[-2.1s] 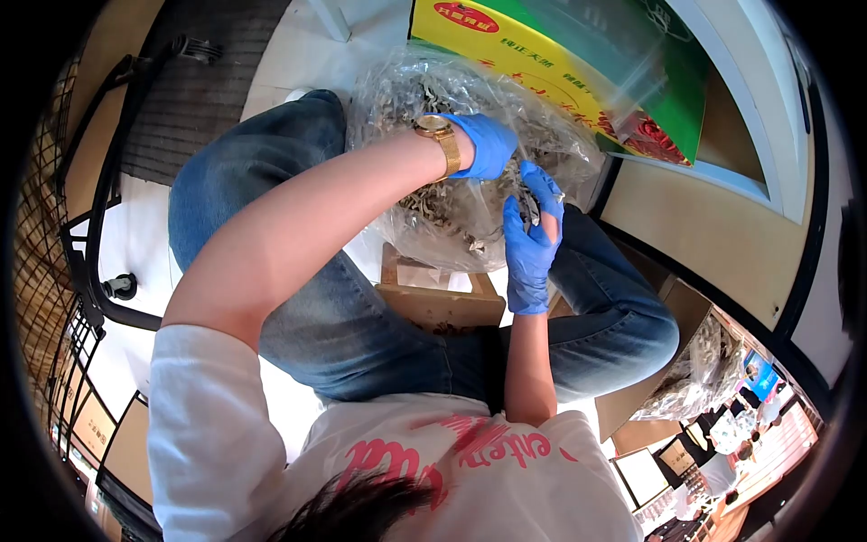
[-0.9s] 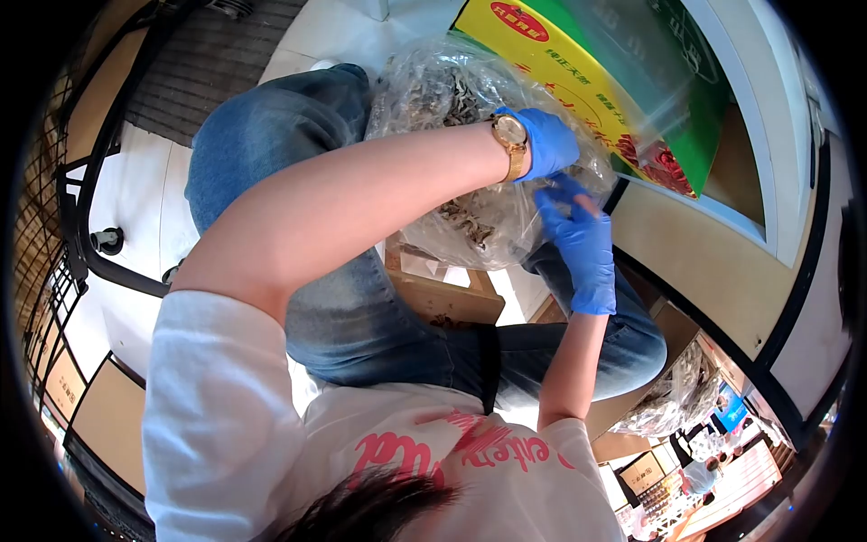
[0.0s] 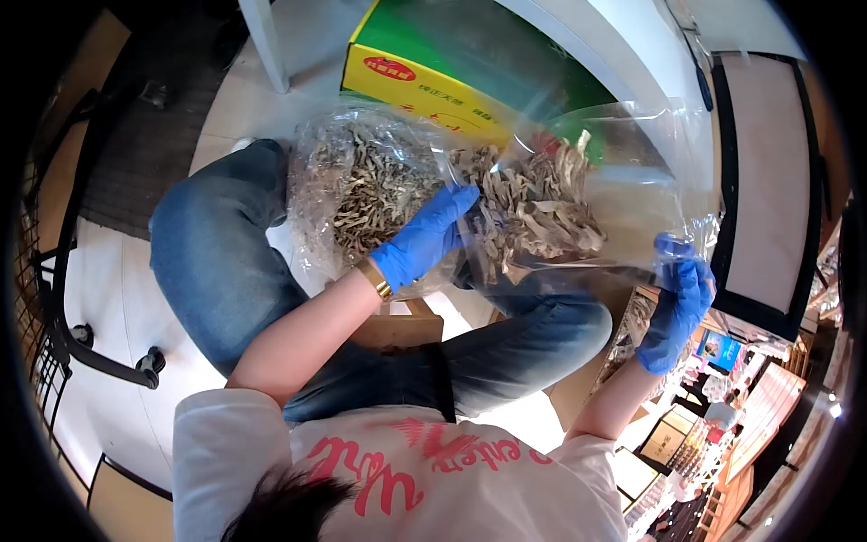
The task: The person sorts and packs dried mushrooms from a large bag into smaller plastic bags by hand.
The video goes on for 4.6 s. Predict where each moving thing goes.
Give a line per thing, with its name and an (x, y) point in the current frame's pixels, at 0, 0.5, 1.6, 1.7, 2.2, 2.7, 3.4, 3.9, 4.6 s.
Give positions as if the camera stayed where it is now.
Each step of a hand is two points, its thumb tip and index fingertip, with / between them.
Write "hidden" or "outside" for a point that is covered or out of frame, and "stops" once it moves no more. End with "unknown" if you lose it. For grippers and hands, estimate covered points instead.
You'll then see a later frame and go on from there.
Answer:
small clear zip bag of dried mushrooms: (562, 201) (577, 201) (486, 190) (476, 211) (447, 230) (438, 216) (392, 253) (376, 244) (373, 244)
left hand: (466, 188)/(482, 188) (462, 151)/(475, 140) (410, 124)/(415, 102) (444, 140)/(465, 123) (408, 221)/(394, 212) (377, 202)/(375, 205) (378, 313)/(375, 303) (374, 320)/(368, 311) (363, 285)/(357, 286)
right hand: (686, 259)/(678, 243) (693, 277)/(692, 262) (566, 277)/(561, 251) (539, 280)/(525, 251) (472, 279)/(460, 268) (493, 264)/(482, 246) (383, 159)/(400, 143) (352, 144)/(374, 135) (387, 182)/(402, 179)

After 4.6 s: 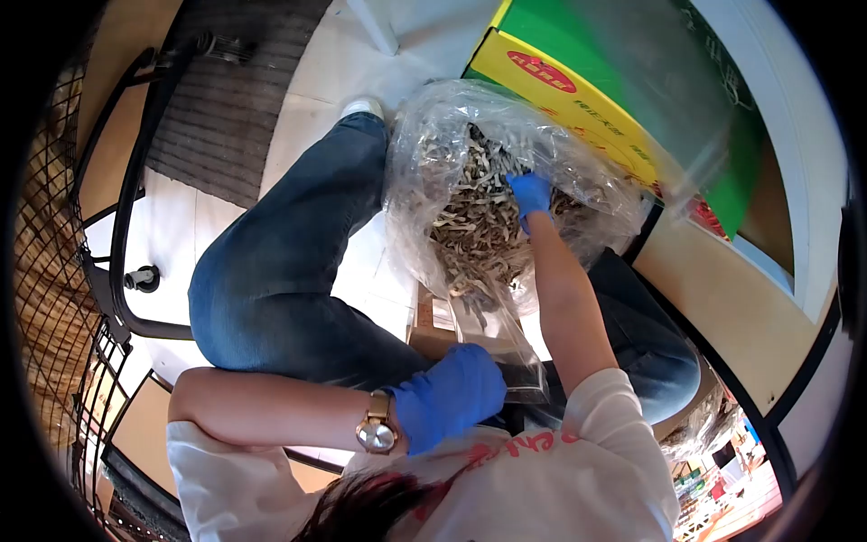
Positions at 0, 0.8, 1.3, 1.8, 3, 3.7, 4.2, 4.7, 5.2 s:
small clear zip bag of dried mushrooms: (490, 322) (523, 328) (521, 315) (511, 316) (529, 317) (522, 294) (521, 277) (541, 293) (531, 300)
handful of dried mushrooms: hidden hidden (605, 284) (570, 283) hidden hidden hidden hidden hidden
handful of dried mushrooms: hidden hidden hidden hidden hidden hidden hidden (566, 203) (554, 221)
left hand: (469, 368)/(463, 370) (494, 314)/(492, 310) (484, 287)/(487, 287) (501, 277)/(504, 275) (483, 311)/(481, 308) (483, 313)/(482, 311) (491, 307)/(487, 306) (502, 294)/(498, 293) (500, 266)/(495, 267)
right hand: (507, 181)/(523, 177) (511, 257)/(514, 247) (575, 298)/(598, 284) (542, 312)/(576, 292) (572, 228)/(568, 215) (592, 217)/(614, 196) (571, 206)/(592, 197) (556, 201)/(575, 188) (547, 228)/(553, 210)

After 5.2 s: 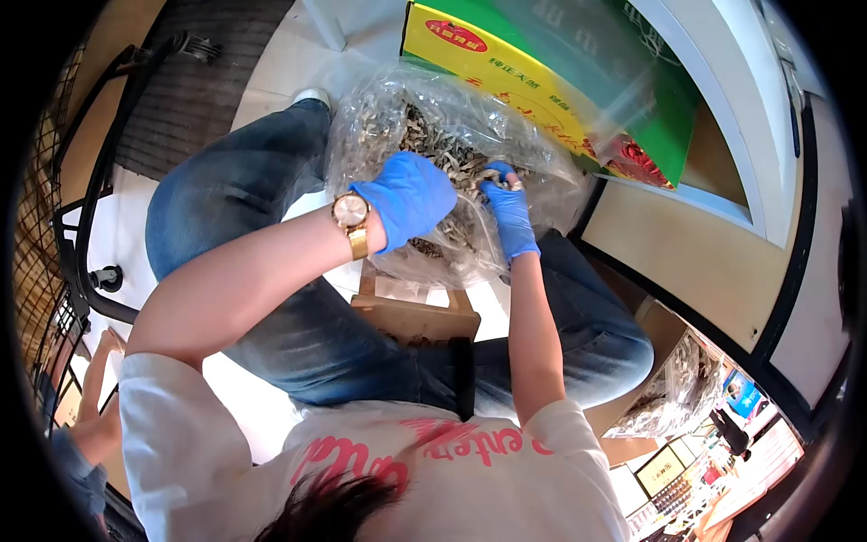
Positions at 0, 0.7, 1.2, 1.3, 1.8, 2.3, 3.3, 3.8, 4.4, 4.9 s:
small clear zip bag of dried mushrooms: (458, 233) (436, 255) (449, 252) (453, 246) (460, 229) (455, 207) (447, 238) (451, 245) (448, 245) (471, 227)
handful of dried mushrooms: (485, 178) (479, 229) (482, 229) hidden hidden hidden hidden hidden hidden hidden
handful of dried mushrooms: hidden hidden hidden hidden hidden hidden (503, 189) (516, 221) hidden hidden
left hand: (423, 200)/(418, 201) (426, 208)/(430, 199) (422, 203)/(423, 200) (420, 207)/(421, 205) (429, 208)/(434, 194) (418, 215)/(426, 196) (412, 199)/(409, 201) (438, 199)/(455, 185) (431, 206)/(438, 195) (445, 231)/(443, 217)
right hand: (478, 184)/(483, 168) (456, 242)/(485, 205) (527, 231)/(511, 211) (519, 233)/(508, 215) (499, 174)/(486, 177) (440, 175)/(470, 148) (481, 201)/(500, 179) (489, 230)/(530, 207) (474, 242)/(474, 220) (496, 247)/(501, 227)

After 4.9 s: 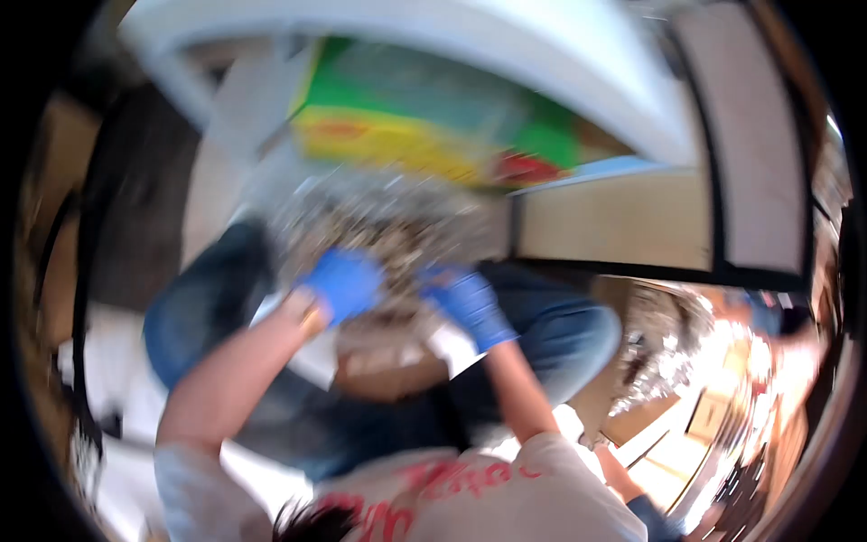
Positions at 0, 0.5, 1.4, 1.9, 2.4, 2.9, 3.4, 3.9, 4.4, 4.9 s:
small clear zip bag of dried mushrooms: (396, 285) (405, 290) (432, 247) (402, 239) (345, 202) (354, 204) (363, 212) (368, 235) (380, 259) (375, 253)
handful of dried mushrooms: hidden hidden hidden hidden hidden hidden hidden (426, 258) (387, 258) hidden
left hand: (374, 294)/(369, 284) (365, 290)/(364, 294) (387, 253)/(391, 247) (374, 234)/(377, 227) (325, 209)/(323, 206) (319, 229)/(325, 226) (333, 230)/(335, 231) (332, 246)/(333, 246) (354, 275)/(357, 262) (345, 283)/(345, 279)
right hand: (424, 293)/(422, 275) (447, 288)/(449, 288) (471, 243)/(468, 236) (451, 245)/(440, 223) (391, 299)/(380, 275) (373, 283)/(364, 271) (401, 278)/(398, 268) (419, 266)/(427, 253) (394, 270)/(395, 244) (387, 258)/(394, 241)

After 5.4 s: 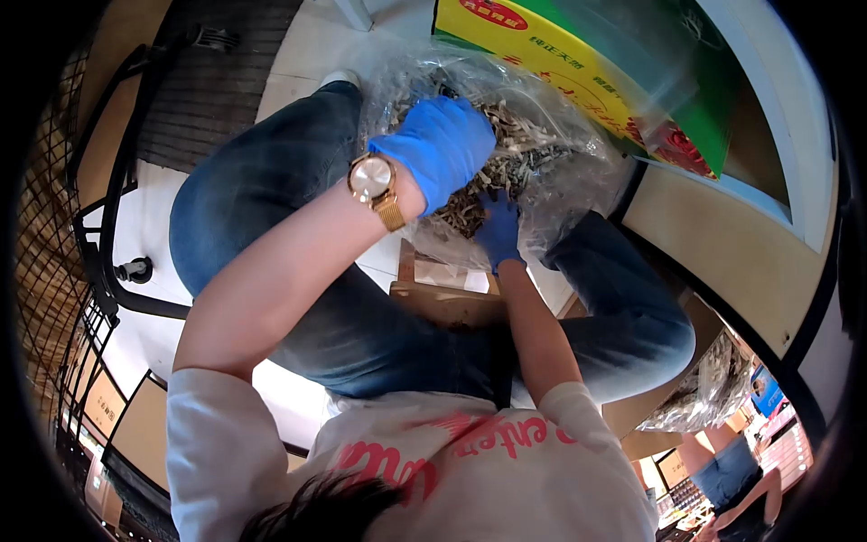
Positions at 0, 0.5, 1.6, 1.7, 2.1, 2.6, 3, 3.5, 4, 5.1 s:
small clear zip bag of dried mushrooms: (512, 129) (506, 116) (523, 170) (514, 164) (525, 163) (523, 162) (518, 164) (518, 156) (517, 152) (527, 171)
handful of dried mushrooms: hidden hidden (608, 196) (570, 178) (608, 219) (595, 215) (555, 192) hidden hidden hidden
left hand: (453, 136)/(454, 135) (448, 139)/(457, 134) (468, 178)/(468, 173) (467, 182)/(464, 177) (465, 176)/(465, 173) (467, 183)/(465, 180) (465, 191)/(466, 190) (473, 185)/(472, 180) (481, 190)/(484, 179) (480, 180)/(481, 180)
right hand: (482, 219)/(481, 194) (494, 191)/(487, 181) (594, 197)/(628, 186) (558, 184)/(594, 162) (591, 210)/(610, 200) (573, 201)/(589, 187) (539, 190)/(580, 164) (572, 229)/(577, 208) (449, 64)/(430, 61) (553, 181)/(551, 163)

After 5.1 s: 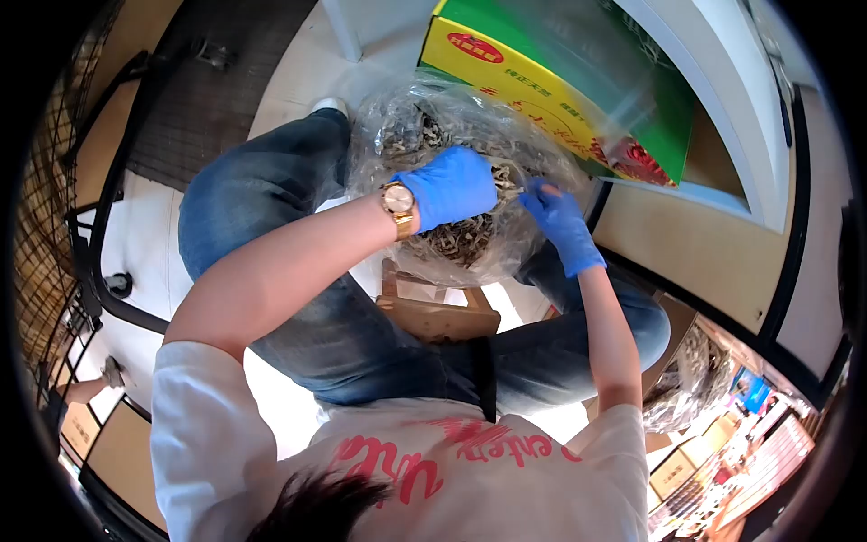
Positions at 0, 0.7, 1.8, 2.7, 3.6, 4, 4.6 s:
small clear zip bag of dried mushrooms: (504, 183) (570, 184) (489, 237) (495, 164) (536, 174) (559, 201) (574, 195)
left hand: (463, 192)/(463, 192) (525, 185)/(545, 186) (493, 227)/(503, 229) (457, 154)/(466, 152) (486, 165)/(498, 164) (508, 165)/(518, 161) (540, 191)/(572, 147)
right hand: (526, 196)/(524, 180) (615, 202)/(613, 193) (483, 234)/(482, 197) (539, 240)/(539, 196) (595, 197)/(597, 183) (601, 211)/(606, 196) (610, 229)/(618, 213)

